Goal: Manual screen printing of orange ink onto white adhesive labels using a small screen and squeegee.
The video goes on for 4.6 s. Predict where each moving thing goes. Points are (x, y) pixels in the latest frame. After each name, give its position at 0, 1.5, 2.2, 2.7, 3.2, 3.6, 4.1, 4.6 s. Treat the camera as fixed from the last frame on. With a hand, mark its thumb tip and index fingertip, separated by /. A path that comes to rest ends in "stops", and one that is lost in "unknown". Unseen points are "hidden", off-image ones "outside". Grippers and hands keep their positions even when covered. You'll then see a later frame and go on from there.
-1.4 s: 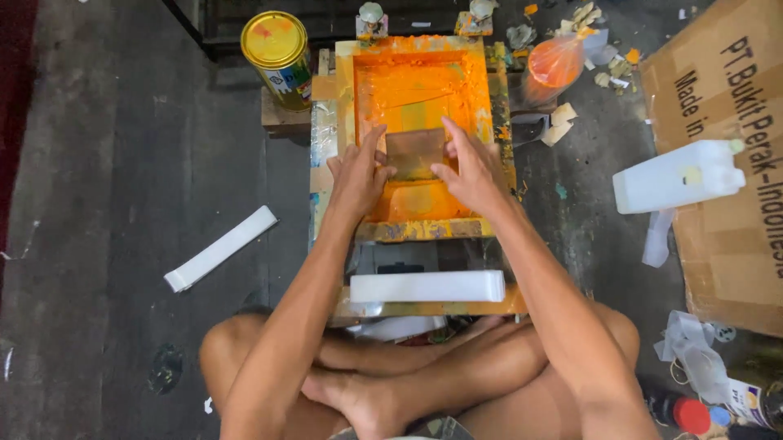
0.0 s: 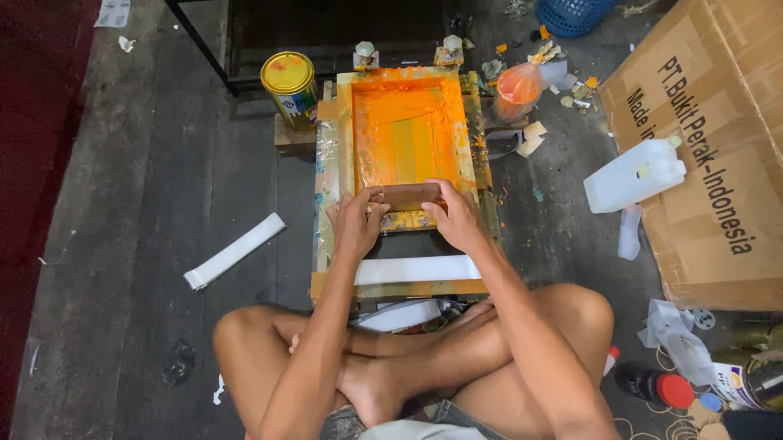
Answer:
wooden squeegee: (407, 196) (402, 168) (403, 200) (402, 162) (401, 137) (401, 186) (405, 202) (400, 179)
left hand: (386, 206)/(384, 192) (377, 177)/(385, 165) (384, 210)/(378, 195) (384, 178)/(376, 146) (379, 144)/(385, 129) (374, 188)/(385, 177) (384, 212)/(381, 198) (381, 196)/(372, 166)
right hand: (425, 205)/(425, 183) (424, 165)/(411, 163) (421, 208)/(426, 190) (421, 175)/(426, 138) (418, 139)/(408, 128) (425, 183)/(412, 180) (423, 207)/(426, 185) (417, 189)/(424, 157)

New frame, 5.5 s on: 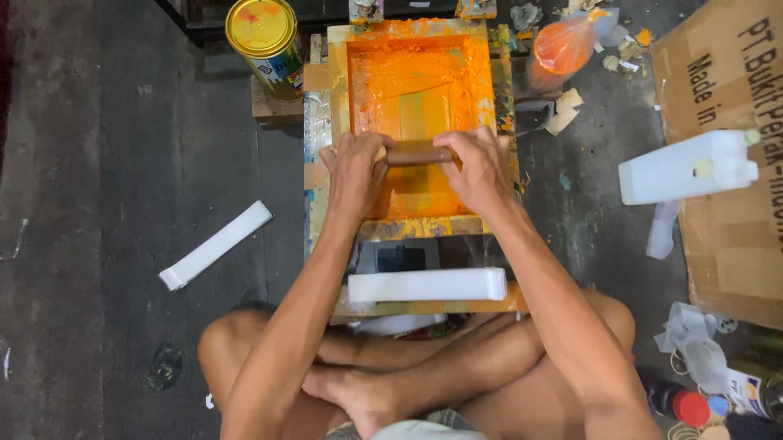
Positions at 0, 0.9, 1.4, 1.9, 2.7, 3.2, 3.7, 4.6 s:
wooden squeegee: (416, 154) (420, 202) (418, 141) (416, 119) (422, 217) (418, 195) (415, 104) (422, 224)
left hand: (387, 164)/(395, 149) (396, 215)/(389, 196) (393, 160)/(381, 119) (385, 126)/(395, 108) (392, 228)/(390, 206) (389, 216)/(378, 174) (385, 133)/(378, 81) (391, 233)/(399, 216)
right hand: (441, 153)/(437, 150) (442, 213)/(450, 192) (437, 155)/(449, 110) (439, 121)/(430, 108) (447, 231)/(448, 201) (439, 213)/(450, 165) (434, 124)/(446, 69) (449, 231)/(442, 220)

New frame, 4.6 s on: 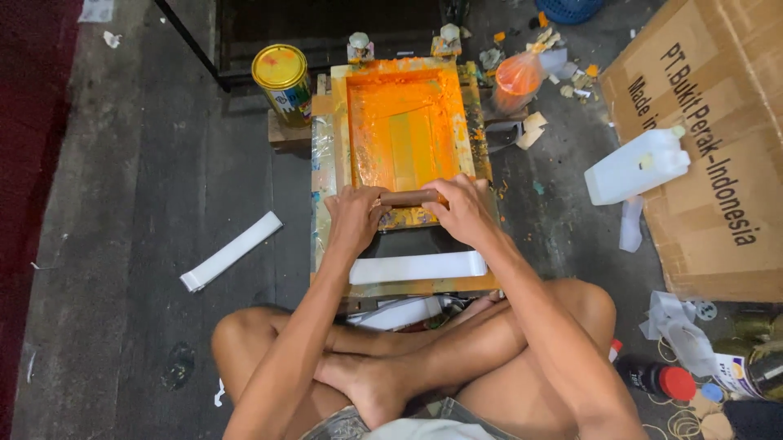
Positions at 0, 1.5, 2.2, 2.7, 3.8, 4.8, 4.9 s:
wooden squeegee: (407, 198) (398, 114) (401, 188) (405, 199) (395, 118) (400, 208) (401, 210)
left hand: (383, 209)/(389, 195) (376, 128)/(371, 111) (375, 196)/(376, 183) (382, 209)/(379, 195) (370, 130)/(376, 117) (379, 221)/(378, 211) (379, 221)/(377, 208)
right hand: (429, 200)/(423, 191) (417, 129)/(422, 91) (422, 187)/(418, 183) (424, 209)/(426, 185) (415, 123)/(412, 101) (421, 217)/(423, 198) (419, 219)/(422, 200)

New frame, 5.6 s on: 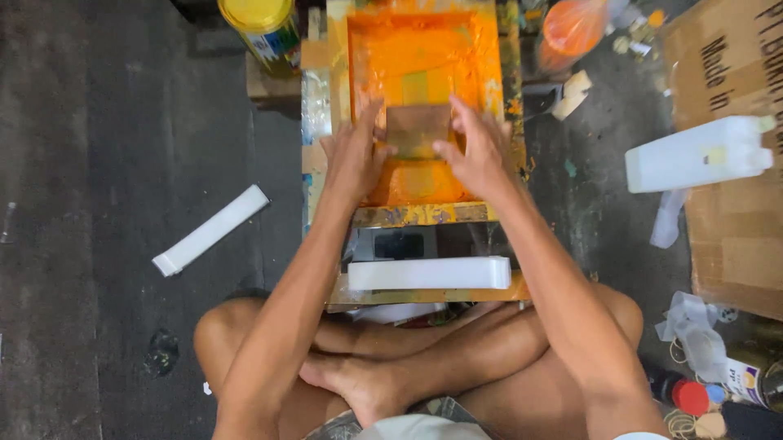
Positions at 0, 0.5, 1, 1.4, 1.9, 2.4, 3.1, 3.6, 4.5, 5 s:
wooden squeegee: (418, 127) (420, 101) (423, 196) (427, 200) (422, 190) (419, 134) (419, 160) (424, 213) (422, 171) (418, 107)
left hand: (391, 150)/(380, 104) (384, 106)/(399, 85) (388, 207)/(396, 176) (403, 215)/(395, 191) (399, 209)/(388, 180) (396, 157)/(384, 107) (386, 161)/(404, 154) (398, 224)/(398, 197) (398, 190)/(386, 156) (385, 113)/(389, 93)
right hand: (435, 142)/(450, 98) (441, 104)/(433, 90) (451, 199)/(439, 191) (446, 213)/(454, 183) (440, 202)/(450, 172) (439, 149)/(452, 97) (445, 158)/(436, 154) (448, 227)/(448, 197) (443, 188)/(454, 139) (439, 114)/(439, 98)

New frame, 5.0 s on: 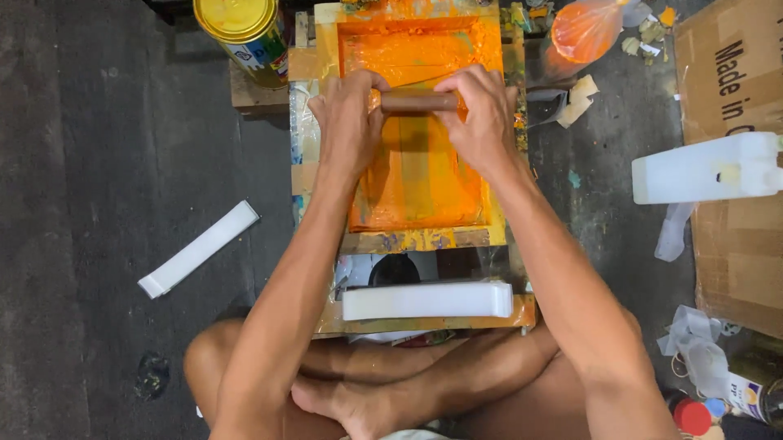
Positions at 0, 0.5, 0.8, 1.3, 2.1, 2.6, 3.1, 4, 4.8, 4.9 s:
wooden squeegee: (416, 101) (418, 199) (419, 219) (416, 208) (416, 93) (418, 188) (421, 219) (491, 193) (496, 181) (496, 181)
left hand: (379, 108)/(383, 88) (381, 204)/(389, 192) (393, 234)/(385, 219) (395, 232)/(382, 207) (385, 114)/(381, 89) (382, 193)/(389, 187) (393, 236)/(386, 223) (401, 234)/(367, 199) (350, 259)/(326, 212) (352, 259)/(325, 215)
right hand: (438, 109)/(439, 92) (442, 200)/(439, 194) (446, 232)/(453, 215) (436, 227)/(449, 208) (441, 113)/(442, 67) (445, 187)/(435, 184) (445, 233)/(449, 209) (491, 217)/(510, 207) (511, 259)/(522, 266) (495, 277)/(501, 283)

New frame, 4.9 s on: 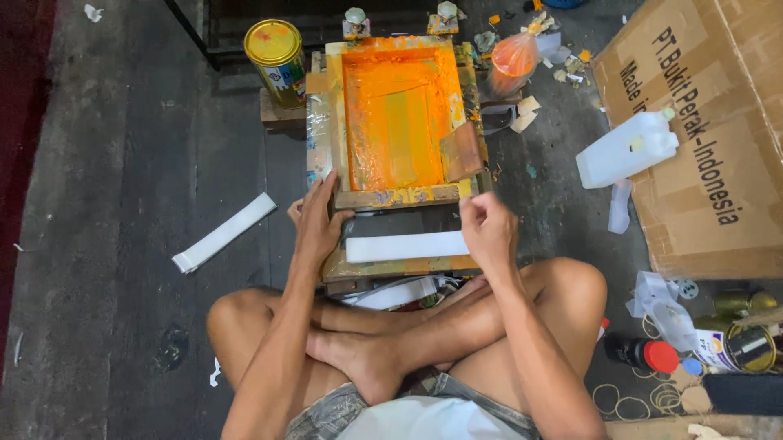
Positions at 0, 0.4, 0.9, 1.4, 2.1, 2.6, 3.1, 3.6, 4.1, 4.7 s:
wooden printing screen with orange ink: (400, 121) (400, 92) (402, 78) (404, 88) (404, 106) stops
single translucent white label strip: hidden (404, 183) (403, 169) (398, 196) (412, 182) (250, 206) (167, 213) (221, 221) (229, 220) hidden
left hand: (354, 212)/(334, 170) (343, 159)/(298, 118) (337, 131)/(288, 88) (342, 154)/(320, 135) (345, 204)/(332, 191) (251, 211)/(253, 206) (143, 225)/(120, 229) (183, 248)/(179, 257) (195, 249)/(174, 246) (202, 256)/(193, 240)
right hand: (463, 203)/(469, 212) (417, 221)/(415, 219) (418, 210)/(413, 204) (446, 213)/(438, 218) (475, 150)/(463, 146) (255, 177)/(252, 132) (226, 206)/(231, 215) (264, 197)/(268, 196) (276, 191)/(278, 182) (273, 193)/(270, 185)

